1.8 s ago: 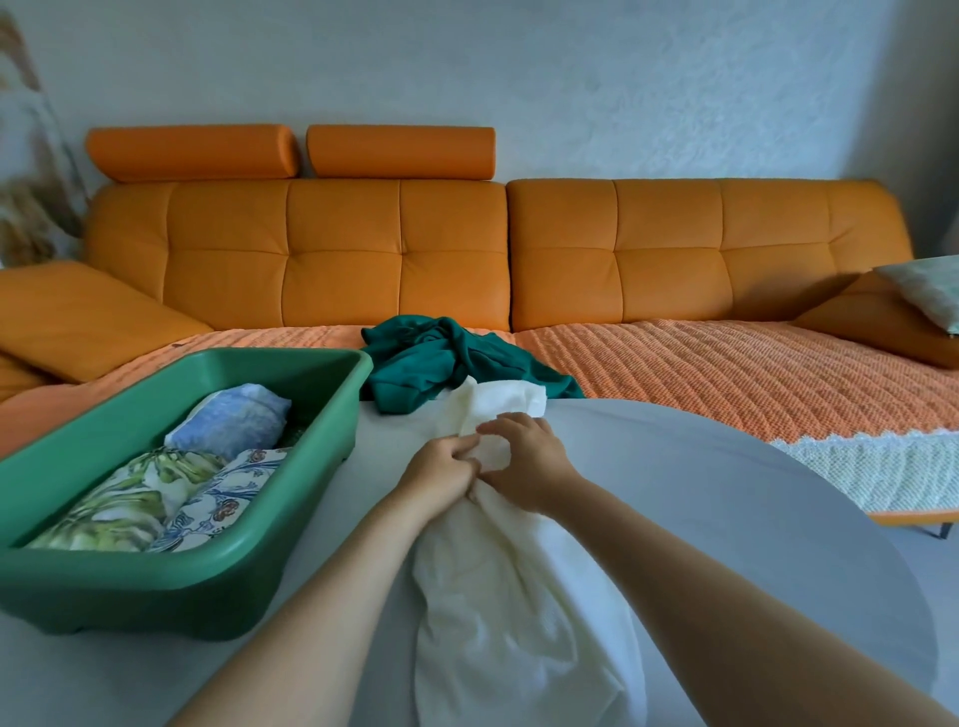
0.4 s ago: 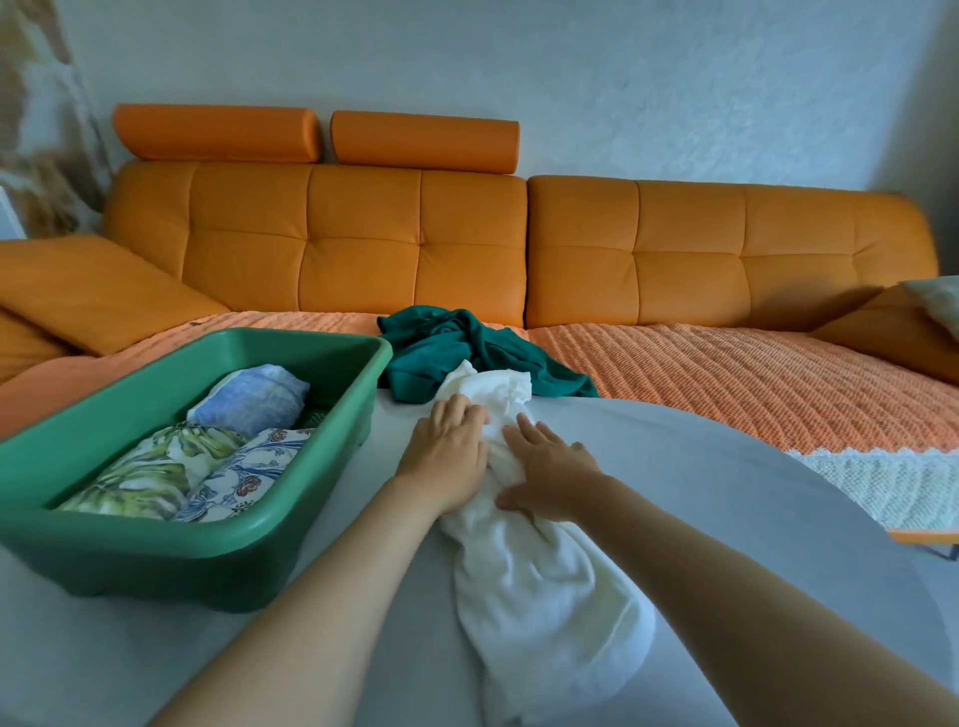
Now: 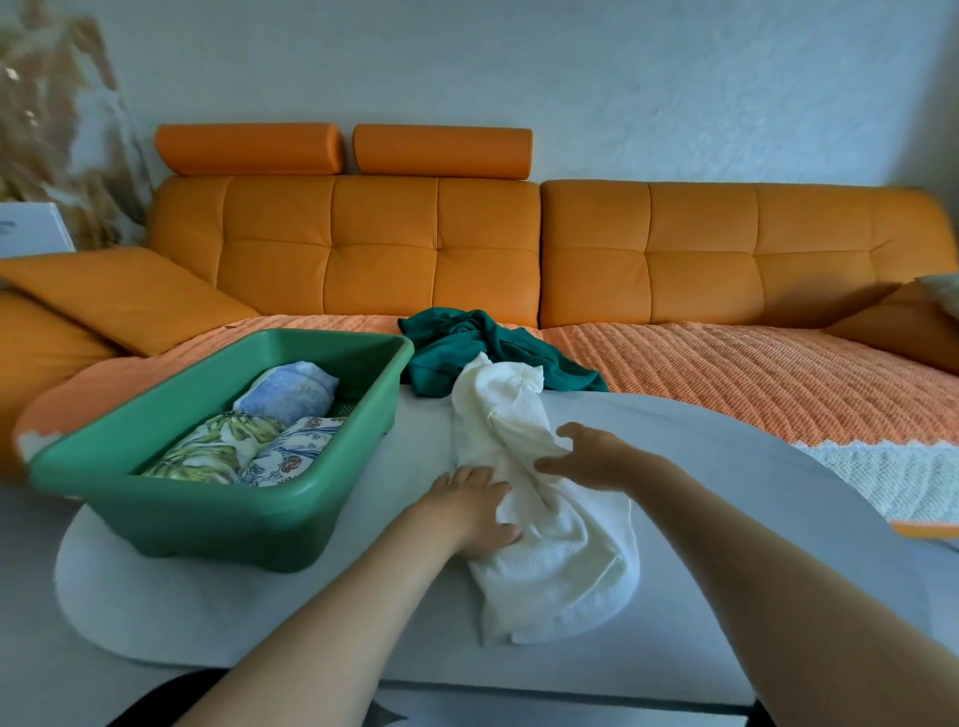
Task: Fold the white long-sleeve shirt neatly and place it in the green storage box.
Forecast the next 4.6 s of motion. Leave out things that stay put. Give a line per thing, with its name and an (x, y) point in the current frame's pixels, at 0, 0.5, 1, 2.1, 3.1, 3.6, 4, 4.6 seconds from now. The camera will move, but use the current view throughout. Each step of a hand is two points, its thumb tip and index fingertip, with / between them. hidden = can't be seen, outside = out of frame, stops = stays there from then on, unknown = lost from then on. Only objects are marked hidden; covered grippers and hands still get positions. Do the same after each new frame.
white long-sleeve shirt: (533, 502) (524, 513) (517, 510) (501, 506) (493, 480) (501, 471) (511, 468) (509, 459)
left hand: (519, 524)/(508, 475) (481, 469)/(506, 464) (514, 520)/(510, 499) (507, 552)/(495, 486) (462, 647)/(487, 530) (478, 471)/(448, 477) (501, 482)/(510, 451) (476, 454)/(485, 439)
right hand: (534, 463)/(560, 432) (533, 488)/(530, 472) (533, 512)/(526, 491) (509, 532)/(510, 476) (539, 494)/(566, 526) (536, 463)/(541, 461) (534, 469)/(531, 466) (551, 442)/(550, 450)

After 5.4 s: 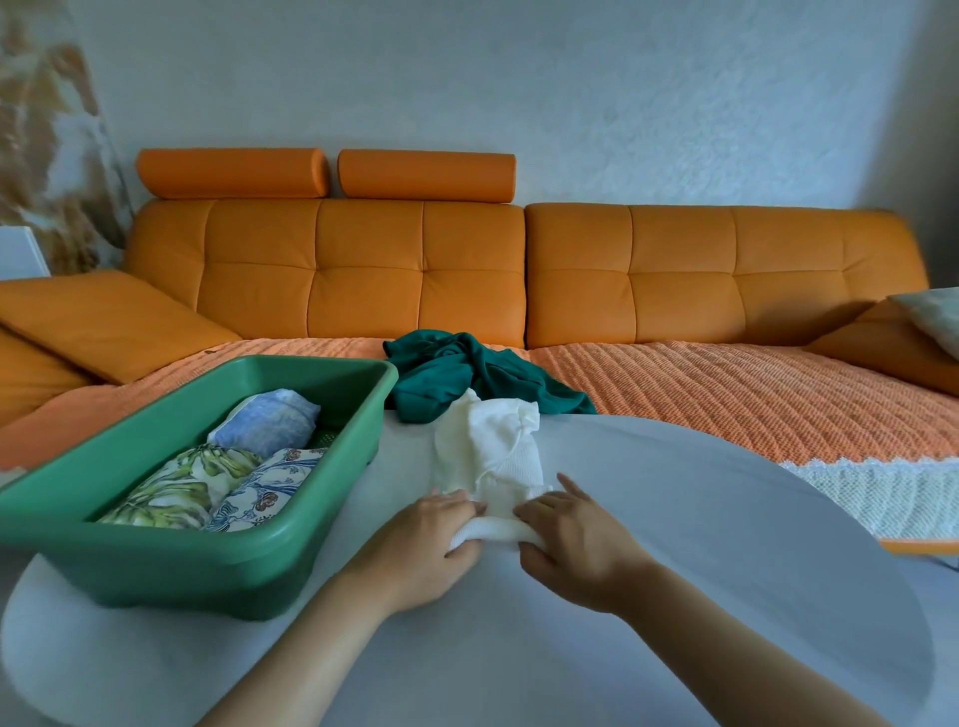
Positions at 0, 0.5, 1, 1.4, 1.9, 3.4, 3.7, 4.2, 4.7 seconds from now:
white long-sleeve shirt: (491, 472) (500, 494) (495, 483) (486, 511) (474, 501) (507, 512) (502, 511) (506, 522) (506, 537)
left hand: (475, 533)/(481, 528) (488, 477)/(471, 455) (461, 472)/(466, 434) (502, 555)/(503, 479) (471, 491)/(466, 465) (490, 457)/(489, 443) (487, 467)/(489, 458) (484, 476)/(501, 463) (527, 523)/(498, 444)
right hand: (527, 541)/(535, 537) (540, 478)/(543, 500) (532, 465)/(532, 458) (516, 517)/(488, 502) (499, 463)/(516, 475) (521, 451)/(526, 468) (539, 459)/(520, 470) (565, 485)/(565, 492) (506, 477)/(497, 445)

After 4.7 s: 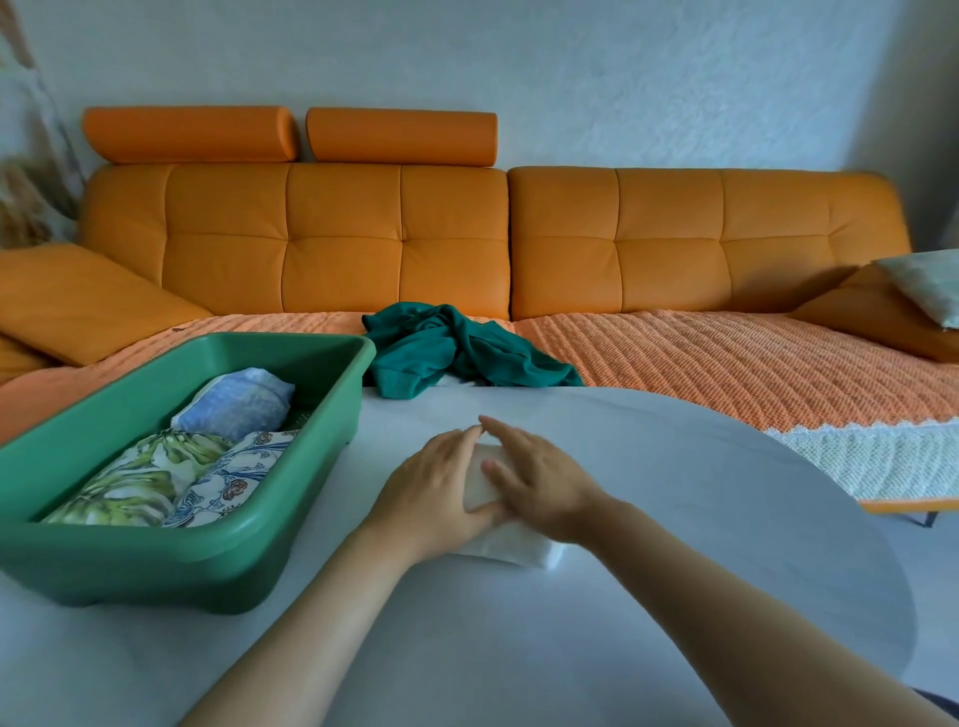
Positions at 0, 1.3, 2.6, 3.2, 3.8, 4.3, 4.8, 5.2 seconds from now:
white long-sleeve shirt: (491, 517) (467, 507) (267, 359) (268, 410) (292, 425) (297, 426) (293, 418) (287, 424)
left hand: (513, 503)/(482, 422) (452, 453)/(442, 434) (229, 357)/(237, 335) (216, 422)/(233, 414) (243, 398)/(269, 381) (236, 386)/(254, 376) (293, 434)/(306, 368) (288, 403)/(296, 368)
right hand: (491, 456)/(481, 422) (468, 586)/(463, 459) (290, 379)/(265, 331) (290, 443)/(293, 391) (254, 386)/(268, 386) (276, 394)/(265, 397) (315, 437)/(314, 369) (276, 410)/(291, 369)

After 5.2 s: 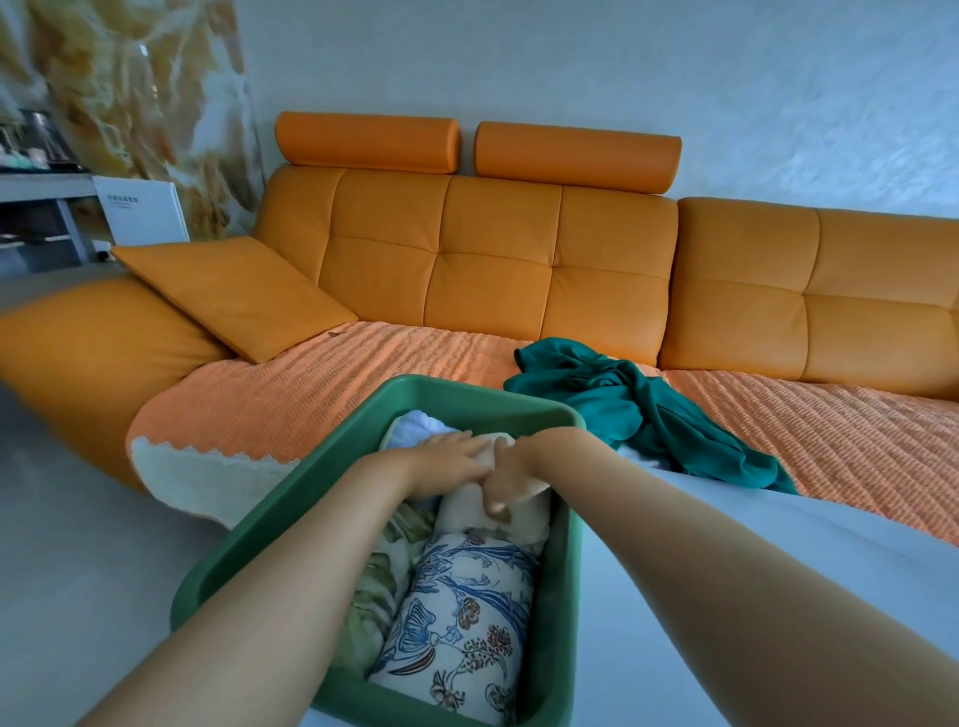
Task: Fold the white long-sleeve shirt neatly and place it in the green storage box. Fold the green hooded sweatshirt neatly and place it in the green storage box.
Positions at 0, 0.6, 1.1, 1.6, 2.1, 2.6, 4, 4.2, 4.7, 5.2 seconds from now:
white long-sleeve shirt: (491, 507) (489, 482) stops
green hooded sweatshirt: (635, 409) (635, 409) (633, 412) (626, 413) (685, 437) (728, 573) (748, 620) (768, 635) (758, 602) (812, 627)
left hand: (493, 480)/(493, 432) (448, 417)/(458, 395) (651, 372)/(651, 355) (608, 420)/(621, 398) (677, 415)/(696, 421) (713, 652)/(745, 688) (666, 591)/(690, 572) (688, 522)/(706, 527) (666, 647)/(675, 544) outside
right hand: (493, 497)/(494, 438) (500, 422)/(500, 419) (696, 429)/(680, 400) (700, 447)/(673, 410) (796, 458)/(760, 428) outside/(852, 719) (867, 692)/(795, 623) outside/(951, 559) outside/(752, 670) outside

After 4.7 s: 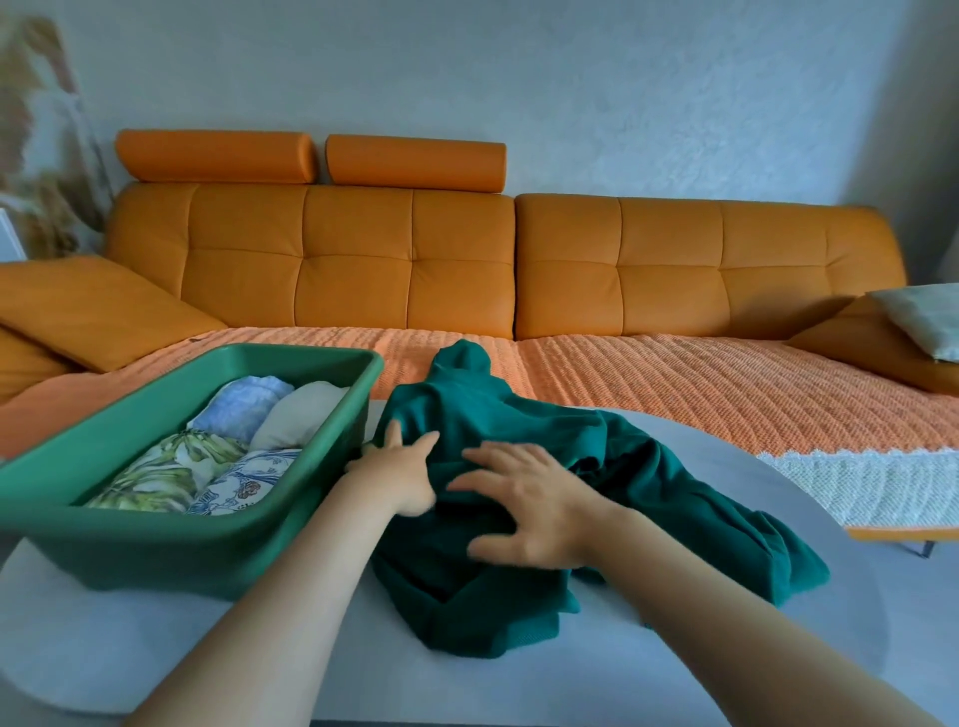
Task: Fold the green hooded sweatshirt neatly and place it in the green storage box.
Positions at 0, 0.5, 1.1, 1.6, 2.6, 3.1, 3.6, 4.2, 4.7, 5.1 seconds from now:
green hooded sweatshirt: (532, 480) (550, 481) (560, 488) (562, 476) (559, 492) (542, 455) (513, 464) (536, 470) (547, 463) (535, 477)
left hand: (418, 496)/(435, 430) (513, 566)/(528, 563) (480, 497)/(494, 494) (473, 395)/(480, 409) (441, 395)/(447, 373) (464, 390)/(506, 362) (610, 473)/(611, 444) (705, 437)/(709, 396) (491, 369)/(493, 361) (548, 405)/(565, 375)
right hand: (470, 548)/(450, 482) (607, 489)/(599, 488) (578, 618)/(536, 502) (596, 404)/(586, 417) (600, 477)/(616, 465) (595, 432)/(580, 410) (621, 516)/(596, 441) (706, 415)/(711, 424) (674, 420)/(686, 390) (632, 463)/(596, 414)

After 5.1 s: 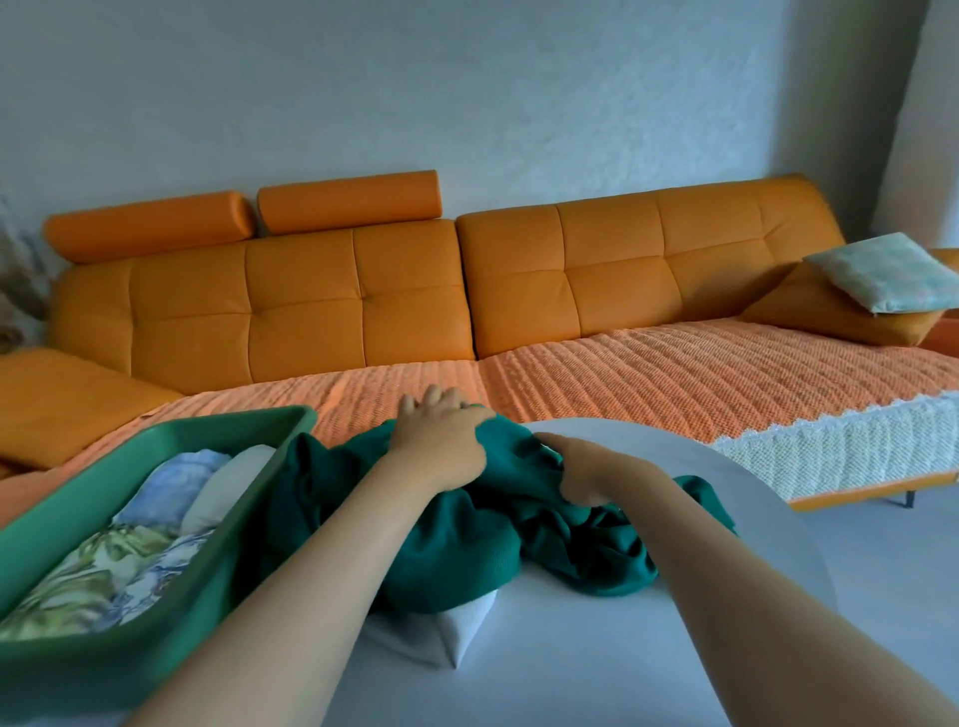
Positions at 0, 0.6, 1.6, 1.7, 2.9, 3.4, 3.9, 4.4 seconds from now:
green hooded sweatshirt: (472, 513) (468, 472) (458, 502) (461, 503) (373, 480) (367, 486) (369, 497) (373, 470)
left hand: (470, 439)/(488, 402) (417, 314)/(428, 308) (457, 460)/(457, 435) (457, 463)/(461, 428) (375, 365)/(361, 301) (328, 379)/(348, 346) (352, 421)/(380, 394) (394, 523)/(423, 482)
right hand: (568, 480)/(531, 435) (542, 343)/(548, 346) (497, 470)/(525, 455) (516, 448)/(531, 449) (347, 331)/(352, 337) (376, 442)/(383, 406) (389, 468)/(397, 428) (390, 620)/(419, 487)

